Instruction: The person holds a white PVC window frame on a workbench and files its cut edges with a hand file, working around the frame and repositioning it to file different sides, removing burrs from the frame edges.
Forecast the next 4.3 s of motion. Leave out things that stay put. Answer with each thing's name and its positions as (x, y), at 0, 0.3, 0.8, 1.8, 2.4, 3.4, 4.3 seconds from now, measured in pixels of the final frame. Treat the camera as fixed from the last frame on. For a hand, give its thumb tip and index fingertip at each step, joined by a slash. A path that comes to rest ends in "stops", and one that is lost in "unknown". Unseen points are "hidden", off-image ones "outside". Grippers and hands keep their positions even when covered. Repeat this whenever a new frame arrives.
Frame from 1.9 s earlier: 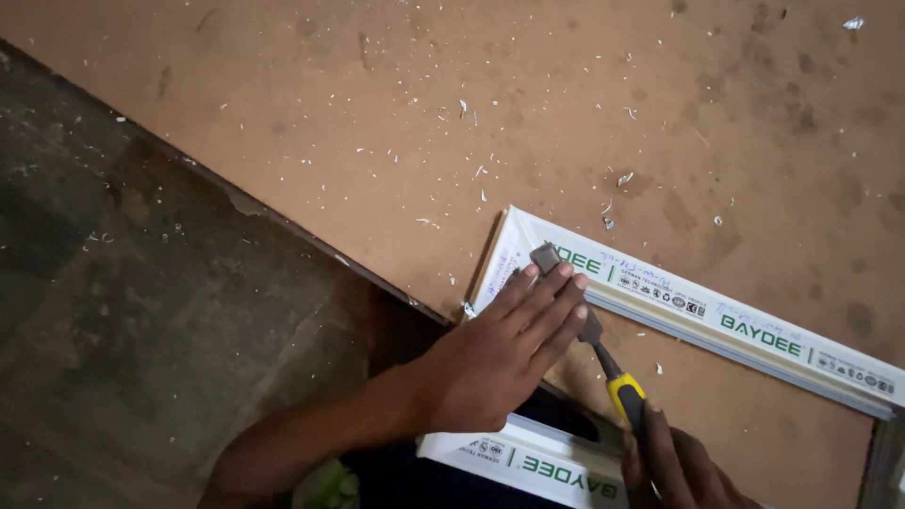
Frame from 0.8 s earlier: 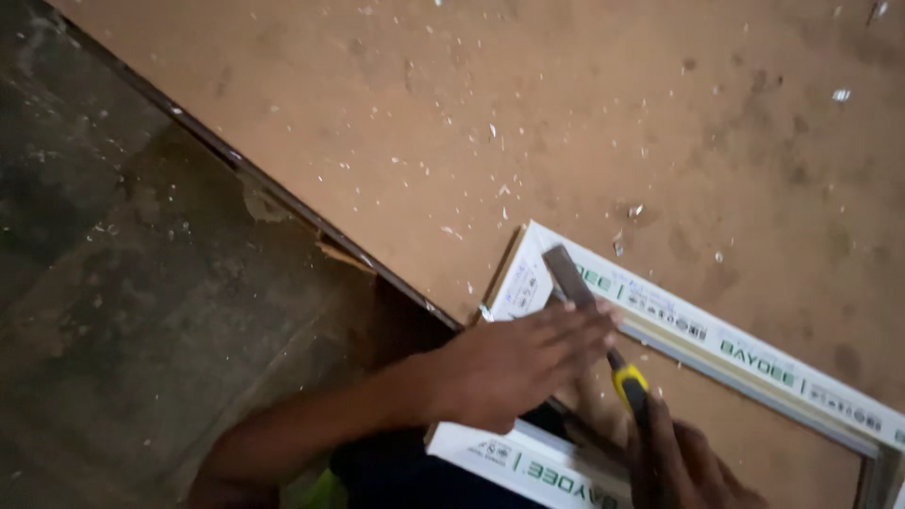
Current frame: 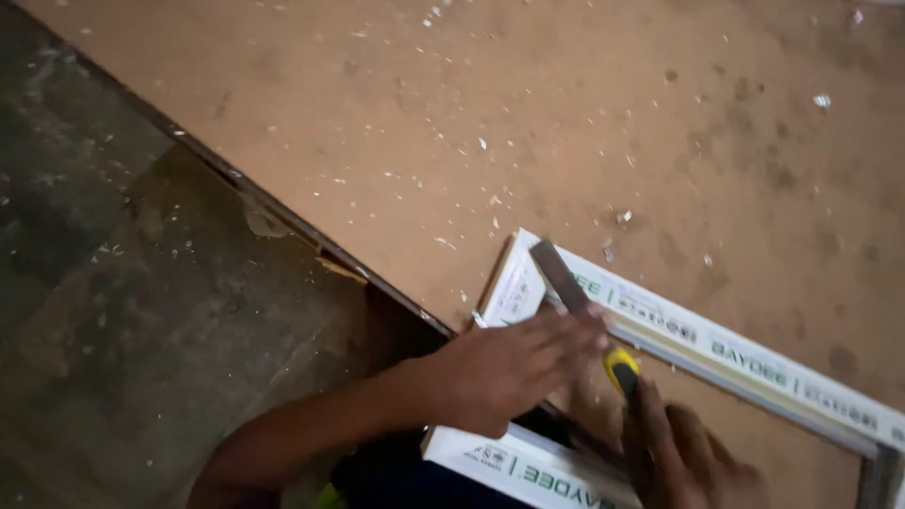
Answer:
white PVC window frame: (667, 410) (670, 417) (670, 443) (700, 285) (708, 373) (690, 423) (670, 432)
chisel-like file with yellow and black handle: (611, 353) (604, 338) (720, 434) (802, 321) (800, 369) (889, 253) (800, 168)
left hand: (509, 396)/(601, 336) (507, 390)/(596, 331) (498, 223)/(482, 189) (590, 495)/(571, 435) (667, 500)/(663, 484) (613, 289)/(610, 200) (576, 348)/(566, 265)
right hand: (635, 414)/(646, 376) (622, 404)/(634, 362) (730, 501)/(765, 486) (834, 391)/(846, 369) (856, 433)/(859, 414) (743, 244)/(728, 238) (678, 196)/(666, 195)

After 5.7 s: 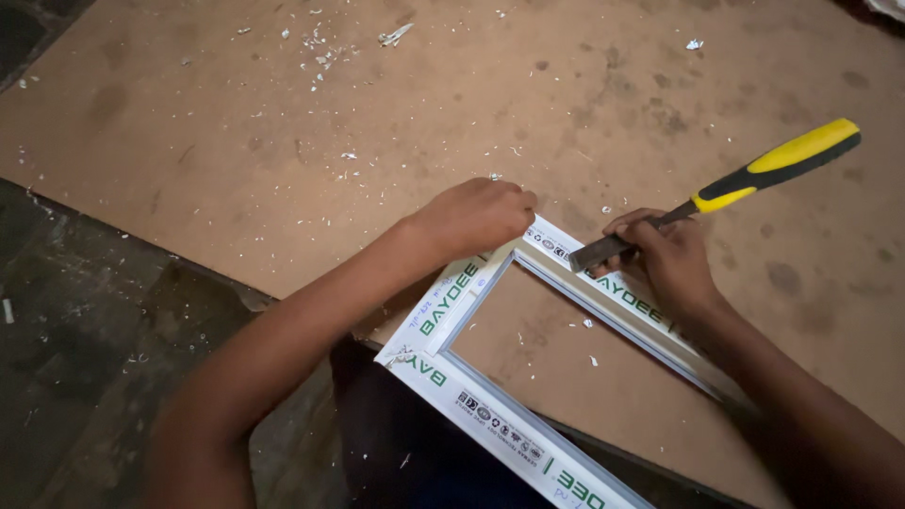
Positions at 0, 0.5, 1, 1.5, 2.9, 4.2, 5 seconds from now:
white PVC window frame: (587, 389) (585, 385) (586, 382) (585, 383) (585, 381) (587, 367) (577, 368)
chisel-like file with yellow and black handle: (714, 197) (715, 197) (711, 195) (708, 194) (713, 191) (621, 139) (668, 155)
left hand: (508, 225)/(506, 228) (512, 220)/(514, 215) (503, 231)/(499, 232) (510, 224)/(517, 218) (493, 216)/(487, 189) (500, 274)/(481, 231) (499, 231)/(496, 194)
right hand: (625, 230)/(611, 237) (622, 231)/(609, 238) (623, 229)/(608, 238) (621, 227)/(608, 234) (625, 229)/(609, 231) (542, 205)/(536, 216) (575, 197)/(565, 203)

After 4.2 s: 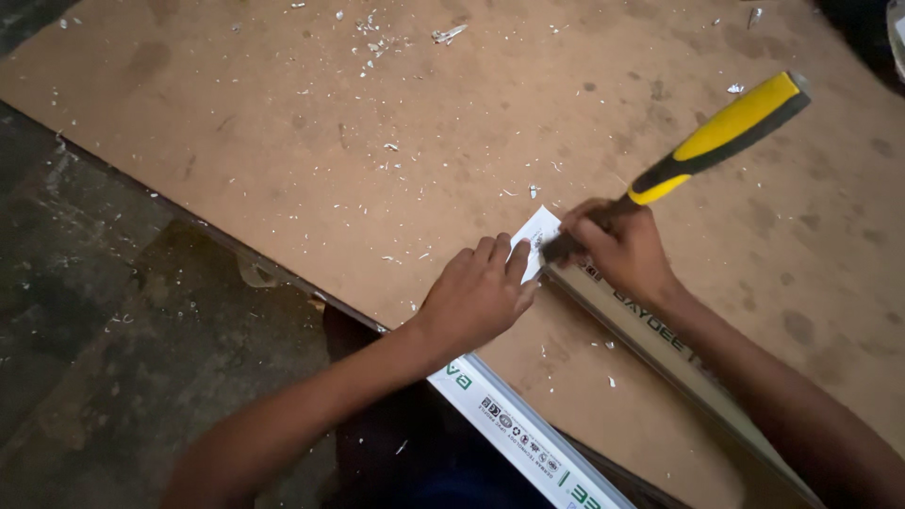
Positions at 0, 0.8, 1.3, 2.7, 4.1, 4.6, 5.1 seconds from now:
chisel-like file with yellow and black handle: (667, 174) (708, 195) stops
left hand: (531, 288)/(518, 243) (532, 245)/(531, 207) (534, 236)/(534, 217) (528, 243)/(529, 230) (533, 238)/(528, 221) (524, 208)/(519, 211) (520, 191)/(526, 177)
right hand: (579, 226)/(570, 235) (610, 222)/(599, 227) stops

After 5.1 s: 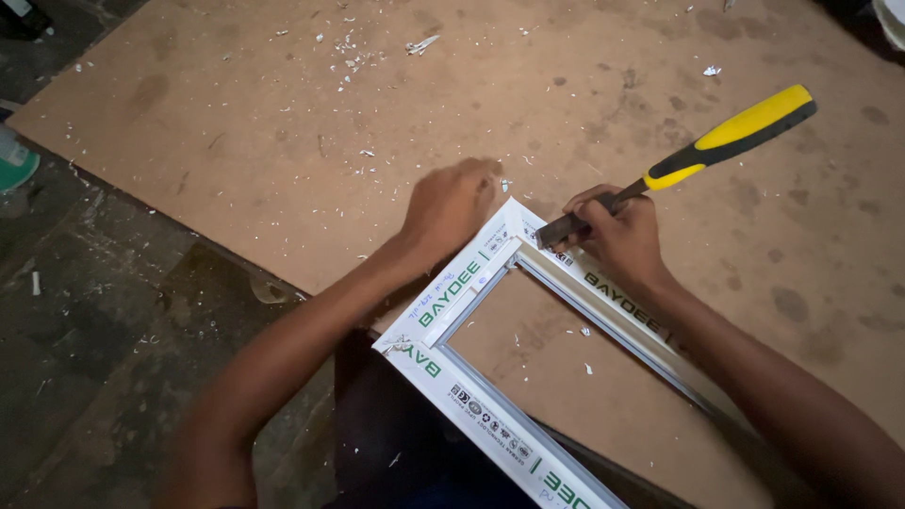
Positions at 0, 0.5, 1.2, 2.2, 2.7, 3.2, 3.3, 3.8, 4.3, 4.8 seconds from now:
white PVC window frame: (580, 379) (582, 378) (608, 394) (652, 390) (639, 394) (635, 386) (638, 390) (674, 408) (670, 387) (679, 391)
chisel-like file with yellow and black handle: (674, 168) (677, 170) (611, 430) (603, 362) (585, 342) (584, 341) (581, 338) (564, 250) (612, 346) (591, 348)
left hand: (489, 184)/(496, 171) (495, 240)/(491, 230) (519, 362)/(533, 308) (514, 310)/(509, 241) (509, 308)/(505, 244) (486, 308)/(497, 262) (487, 311)/(492, 272) (500, 306)/(509, 255) (719, 292)/(712, 280) (748, 348)/(727, 322)
right hand: (583, 206)/(571, 213) (586, 207)/(575, 214) (600, 380)/(569, 361) (606, 422)/(628, 359) (588, 390)/(603, 366) (592, 396)/(597, 347) (588, 392)/(594, 344) (569, 281)/(575, 252) (623, 369)/(631, 355) (610, 392)/(612, 349)

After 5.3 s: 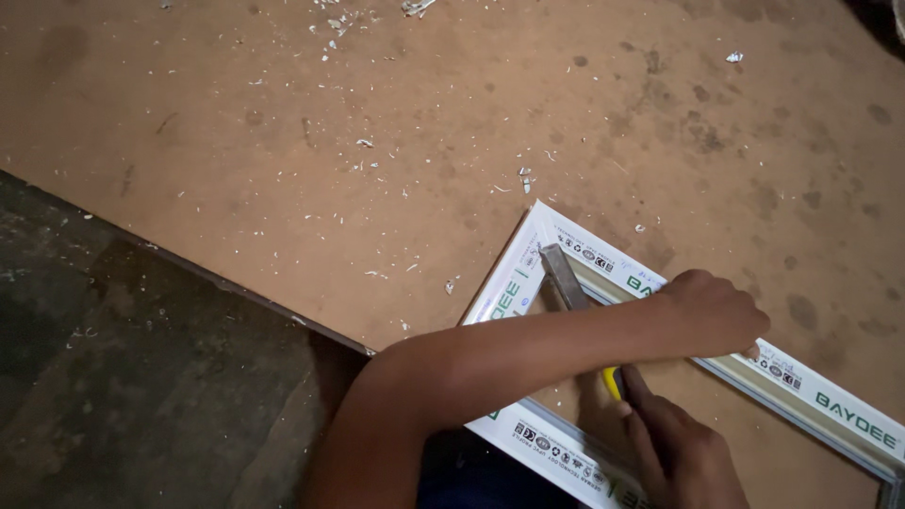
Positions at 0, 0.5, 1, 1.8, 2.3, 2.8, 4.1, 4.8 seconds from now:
chisel-like file with yellow and black handle: (609, 370) (586, 310) (585, 306) (583, 302) (579, 301) (583, 297) (670, 311) (665, 308)
left hand: (746, 356)/(737, 335) (748, 351)/(738, 334) (751, 351)/(745, 336) (748, 319)/(747, 316) (733, 326)/(738, 321) (744, 316)/(744, 314) (543, 206)/(528, 202) (536, 211)/(530, 201)
right hand: (628, 414)/(628, 366) (620, 397)/(617, 367) (628, 408)/(625, 373) (623, 395)/(622, 364) (621, 384)/(617, 368) (620, 378)/(620, 364) (684, 336)/(665, 343) (672, 334)/(654, 346)

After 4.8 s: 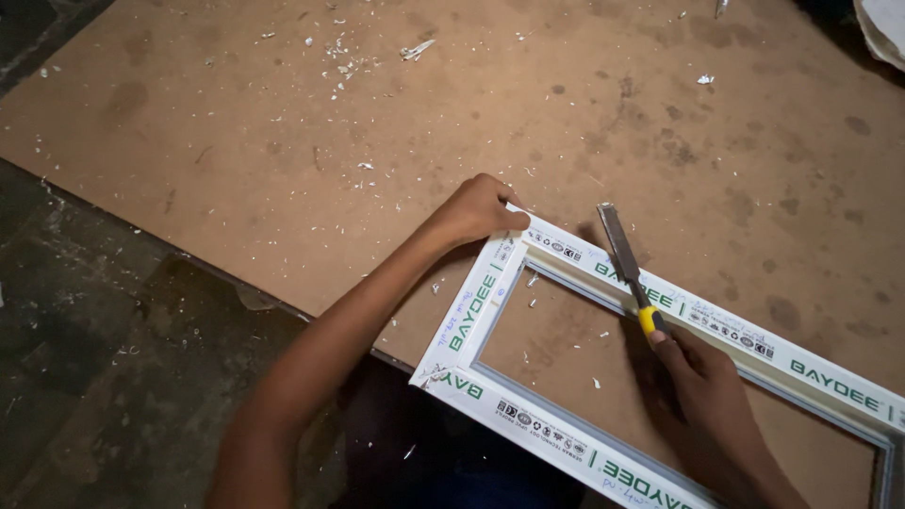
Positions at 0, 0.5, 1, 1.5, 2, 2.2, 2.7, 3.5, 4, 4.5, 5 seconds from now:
white PVC window frame: (660, 382) (658, 378) (644, 373) (626, 373) (656, 377) (627, 360) (627, 360) (602, 325) (600, 318) (608, 331) (611, 332)
chisel-like file with yellow and black handle: (646, 311) (647, 311) (646, 306) (645, 311) (665, 383) (657, 423) (601, 413) (596, 134) (576, 152) (635, 119) (622, 131)
left hand: (521, 223)/(518, 216) (520, 220)/(518, 222) (467, 332)/(456, 282) (470, 349)/(449, 305) (504, 249)/(486, 201) (485, 359)/(499, 319) (441, 375)/(427, 359) (492, 282)/(476, 263) (485, 275)/(474, 267) (490, 269)/(481, 263) (492, 283)/(486, 276)
right hand: (653, 335)/(639, 349) (653, 337)/(647, 344) (645, 352)/(642, 350) (645, 358)/(646, 348) (694, 445)/(703, 400) (701, 483)/(684, 430) (552, 435)/(534, 392) (534, 224)/(523, 229) (519, 242)/(514, 243) (565, 183)/(552, 190) (545, 198)/(536, 202)

